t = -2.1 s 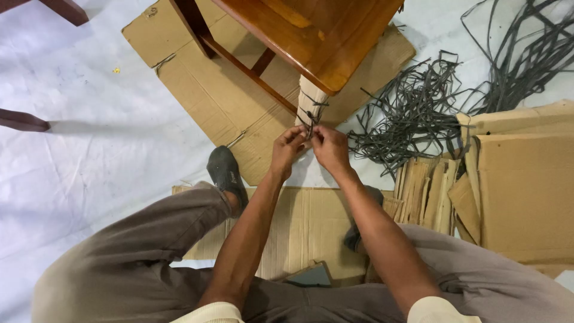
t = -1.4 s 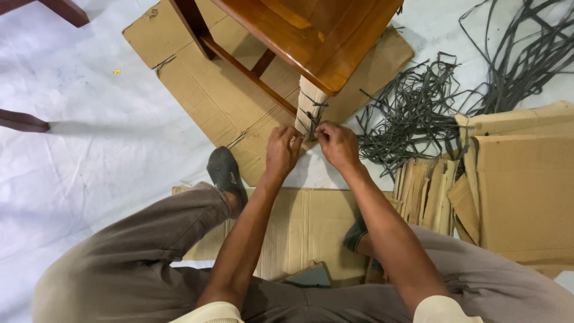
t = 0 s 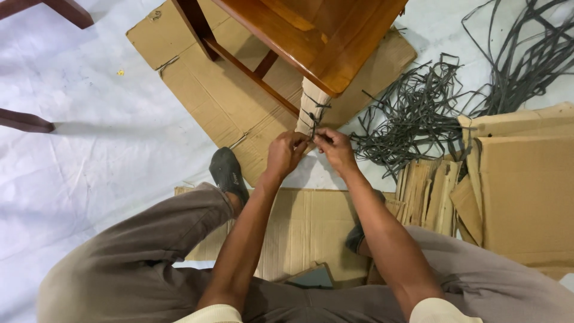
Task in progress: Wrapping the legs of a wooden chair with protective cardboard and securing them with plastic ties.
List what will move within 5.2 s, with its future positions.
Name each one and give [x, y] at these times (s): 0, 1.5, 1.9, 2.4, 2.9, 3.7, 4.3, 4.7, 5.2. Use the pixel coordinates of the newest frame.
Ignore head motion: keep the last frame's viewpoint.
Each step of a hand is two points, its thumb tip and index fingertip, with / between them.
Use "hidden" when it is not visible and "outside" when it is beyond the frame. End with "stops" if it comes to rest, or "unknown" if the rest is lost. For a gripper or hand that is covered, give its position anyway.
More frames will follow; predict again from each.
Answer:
left hand: [305, 143]/[307, 140] [305, 127]/[304, 129] [304, 128]/[303, 130] [304, 128]/[304, 131] [301, 127]/[305, 134] [306, 131]/[308, 131] [301, 125]/[305, 132] [303, 134]/[305, 133] [305, 131]/[308, 132]

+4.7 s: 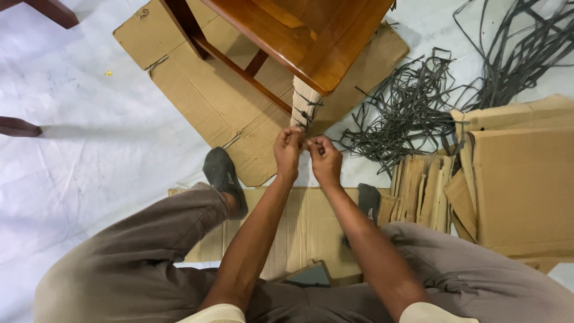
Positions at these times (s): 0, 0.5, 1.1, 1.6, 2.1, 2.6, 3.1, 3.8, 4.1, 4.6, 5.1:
black plastic tie: hidden hidden hidden [334, 134] [334, 136] [320, 159] [317, 158] [327, 147] [321, 138] [329, 140] [328, 141]
left hand: [298, 131]/[300, 130] [300, 128]/[303, 129] [294, 143]/[293, 141] [307, 161]/[304, 159] [312, 163]/[310, 162] [320, 153]/[322, 158] [310, 152]/[311, 156] [291, 123]/[291, 115] [296, 117]/[298, 110] [296, 107]/[301, 97] [288, 113]/[289, 108]
right hand: [309, 141]/[311, 142] [306, 142]/[306, 144] [325, 156]/[326, 153] [343, 152]/[343, 142] [340, 147]/[335, 143] [325, 161]/[326, 160] [322, 160]/[323, 163] [343, 122]/[345, 121] [326, 111]/[326, 112] [327, 106]/[327, 97] [336, 119]/[338, 106]

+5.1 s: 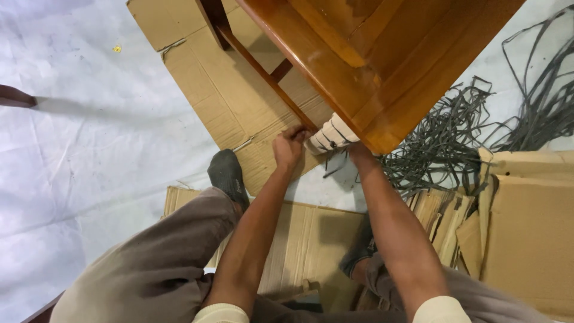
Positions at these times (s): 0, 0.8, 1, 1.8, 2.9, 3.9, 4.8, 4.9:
black plastic tie: [337, 163] [321, 153] [321, 162] [322, 174] stops
left hand: [303, 132]/[304, 126] [314, 152]/[314, 152] [318, 159]/[318, 158] [323, 175]/[321, 176] [320, 173]/[323, 175] [322, 173]/[321, 173] [317, 178]/[321, 170] [322, 179]/[321, 174]
right hand: [348, 138]/[352, 123] [332, 156]/[331, 155] [329, 167]/[333, 166] [333, 182]/[335, 177] [330, 175]/[331, 171] [330, 182]/[331, 177] [326, 177]/[328, 173] [326, 180]/[327, 174]

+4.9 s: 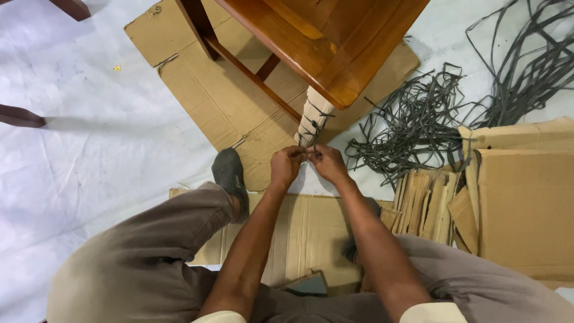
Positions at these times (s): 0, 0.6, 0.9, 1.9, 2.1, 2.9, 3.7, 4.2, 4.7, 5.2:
left hand: [304, 155]/[303, 150] [293, 143]/[290, 144] [294, 138]/[290, 140] [303, 153]/[301, 151] [295, 139]/[298, 142] [304, 143]/[303, 143] [301, 147]/[302, 141] [300, 146]/[300, 143] [296, 138]/[293, 140] [296, 154]/[300, 154]
right hand: [308, 155]/[308, 150] [322, 145]/[325, 144] [324, 143]/[329, 142] [307, 149]/[307, 144] [307, 149]/[309, 146] [310, 143]/[310, 143] [307, 148]/[309, 146] [308, 149]/[312, 147] [321, 145]/[325, 147] [333, 164]/[333, 162]

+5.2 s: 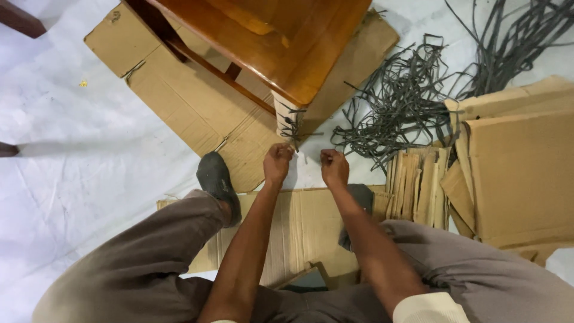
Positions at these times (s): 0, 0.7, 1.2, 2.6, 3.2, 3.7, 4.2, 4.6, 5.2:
black plastic tie: hidden [333, 146] [311, 155] [310, 151] [304, 146] [303, 141] [305, 142] [308, 139] [290, 159]
left hand: [284, 149]/[288, 148] [298, 164]/[297, 162] [294, 156]/[294, 157] [280, 148]/[279, 145] [277, 127]/[275, 124] [276, 136]/[277, 129] [277, 139]/[273, 132] [278, 142]/[275, 142] [284, 157]/[285, 157]
right hand: [323, 155]/[323, 152] [330, 156]/[332, 145] [297, 170]/[297, 162] [308, 133]/[309, 134] [310, 127]/[309, 129] [302, 122]/[302, 121] [307, 124]/[307, 123] [320, 142]/[318, 142] [291, 165]/[290, 162]

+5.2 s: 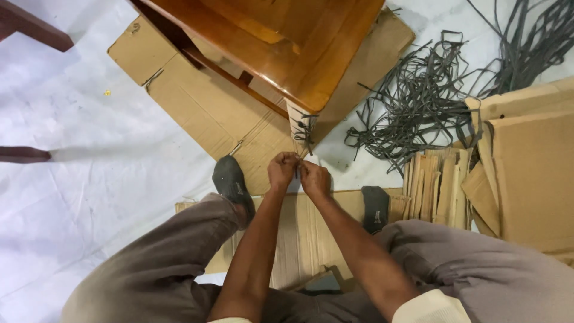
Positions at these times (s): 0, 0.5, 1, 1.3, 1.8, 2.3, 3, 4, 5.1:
left hand: [294, 156]/[296, 157] [297, 158]/[297, 158] [300, 161]/[299, 159] [295, 159]/[297, 155] [296, 153]/[295, 155] [295, 152]/[299, 151] [294, 155]/[292, 156] [285, 152]/[283, 154] [300, 159]/[299, 161]
right hand: [301, 165]/[301, 161] [296, 172]/[297, 169] [298, 152]/[301, 146] [300, 155]/[300, 151] [300, 157]/[301, 154] [302, 152]/[304, 153] [302, 153]/[309, 156] [313, 147]/[316, 145] [302, 151]/[301, 148]

